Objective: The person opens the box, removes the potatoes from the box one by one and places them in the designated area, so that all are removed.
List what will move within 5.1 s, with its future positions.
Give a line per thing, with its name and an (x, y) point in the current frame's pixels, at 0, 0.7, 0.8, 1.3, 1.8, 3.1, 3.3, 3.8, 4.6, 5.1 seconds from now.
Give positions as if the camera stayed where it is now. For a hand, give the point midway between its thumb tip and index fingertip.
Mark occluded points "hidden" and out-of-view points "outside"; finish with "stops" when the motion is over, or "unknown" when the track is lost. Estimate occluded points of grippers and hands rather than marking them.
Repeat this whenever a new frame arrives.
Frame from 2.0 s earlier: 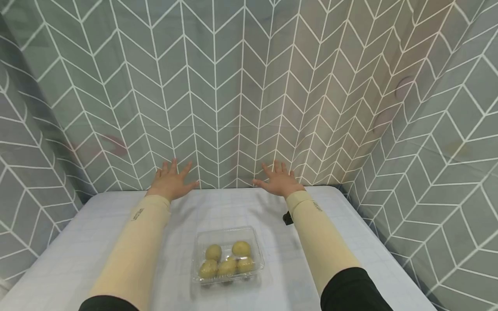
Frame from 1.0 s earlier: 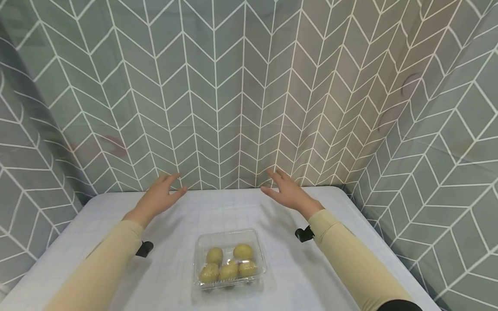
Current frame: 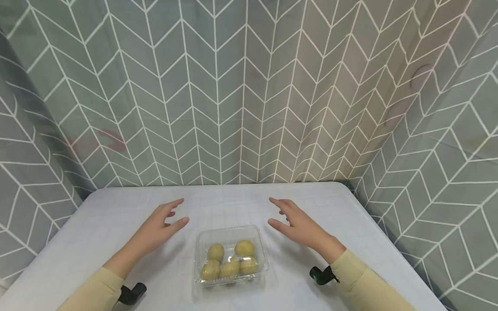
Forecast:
clear plastic box lid: (230, 251) (230, 251) (230, 251) (230, 251) (229, 251) (228, 252) (228, 252) (228, 248) (229, 236) (228, 221)
left hand: (182, 210) (190, 233) (191, 236) (198, 255) (203, 266) (200, 267) (199, 265) (198, 262) (197, 243) (197, 222)
right hand: (268, 211) (261, 232) (260, 235) (255, 249) (254, 260) (253, 265) (253, 266) (254, 263) (258, 239) (256, 216)

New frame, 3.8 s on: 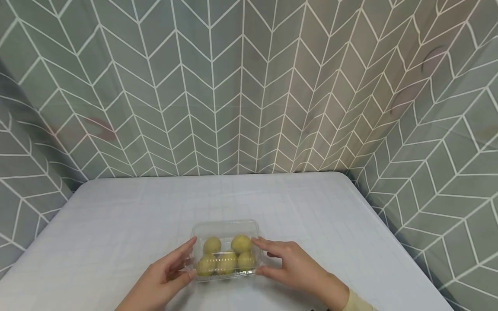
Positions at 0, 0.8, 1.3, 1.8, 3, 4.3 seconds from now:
clear plastic box lid: (226, 243) (227, 230) (225, 215) (226, 204) stops
left hand: (194, 258) (192, 239) (192, 217) (195, 209) (193, 209) (189, 236)
right hand: (252, 259) (257, 235) (254, 210) (253, 199) (250, 204) (249, 209)

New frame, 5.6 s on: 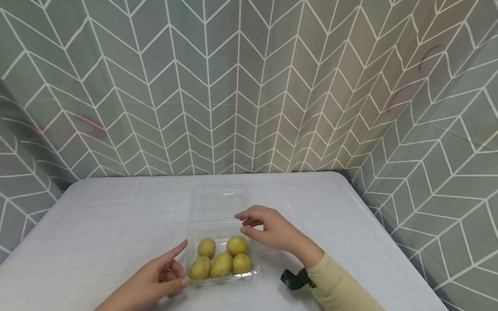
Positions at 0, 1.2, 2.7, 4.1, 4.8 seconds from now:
yellow potato: (237, 245) (235, 247) (231, 243) (273, 219) (284, 215)
right hand: (236, 227) (236, 255) (227, 249) (270, 223) (282, 218)

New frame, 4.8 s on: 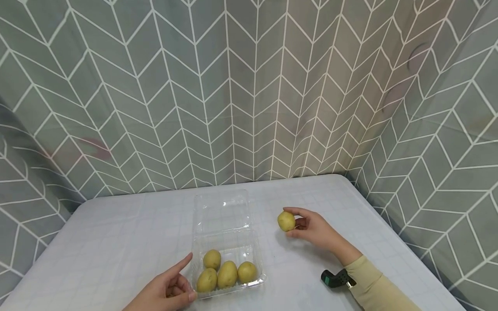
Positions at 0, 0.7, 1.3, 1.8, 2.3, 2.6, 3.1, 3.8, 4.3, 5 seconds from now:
yellow potato: (286, 221) (293, 221) (296, 222) stops
right hand: (285, 224) (291, 224) (293, 224) (292, 228) (293, 228) (293, 227) (294, 226) (300, 216) (287, 216) (256, 236)

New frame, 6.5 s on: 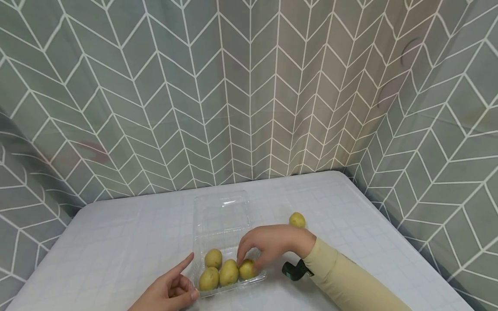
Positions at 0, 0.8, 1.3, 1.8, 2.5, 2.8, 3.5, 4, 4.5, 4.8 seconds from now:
yellow potato: (248, 270) (246, 269) (240, 255) (239, 245) (248, 229) (257, 222) (279, 214) (293, 209) (305, 206) (310, 206)
right hand: (244, 272) (244, 274) (236, 262) (235, 252) (242, 234) (252, 226) (275, 218) (289, 212) (301, 208) (307, 207)

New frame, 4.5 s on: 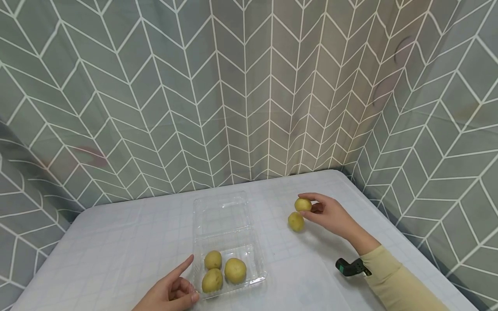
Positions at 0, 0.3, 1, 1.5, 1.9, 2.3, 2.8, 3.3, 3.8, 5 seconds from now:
yellow potato: (303, 206) (308, 205) (318, 207) (322, 210) (323, 211) (323, 213) (322, 214) (322, 213) (321, 214) hidden
right hand: (299, 207) (305, 206) (315, 207) (319, 210) (320, 211) (320, 212) (320, 213) (320, 212) (321, 211) (298, 201)

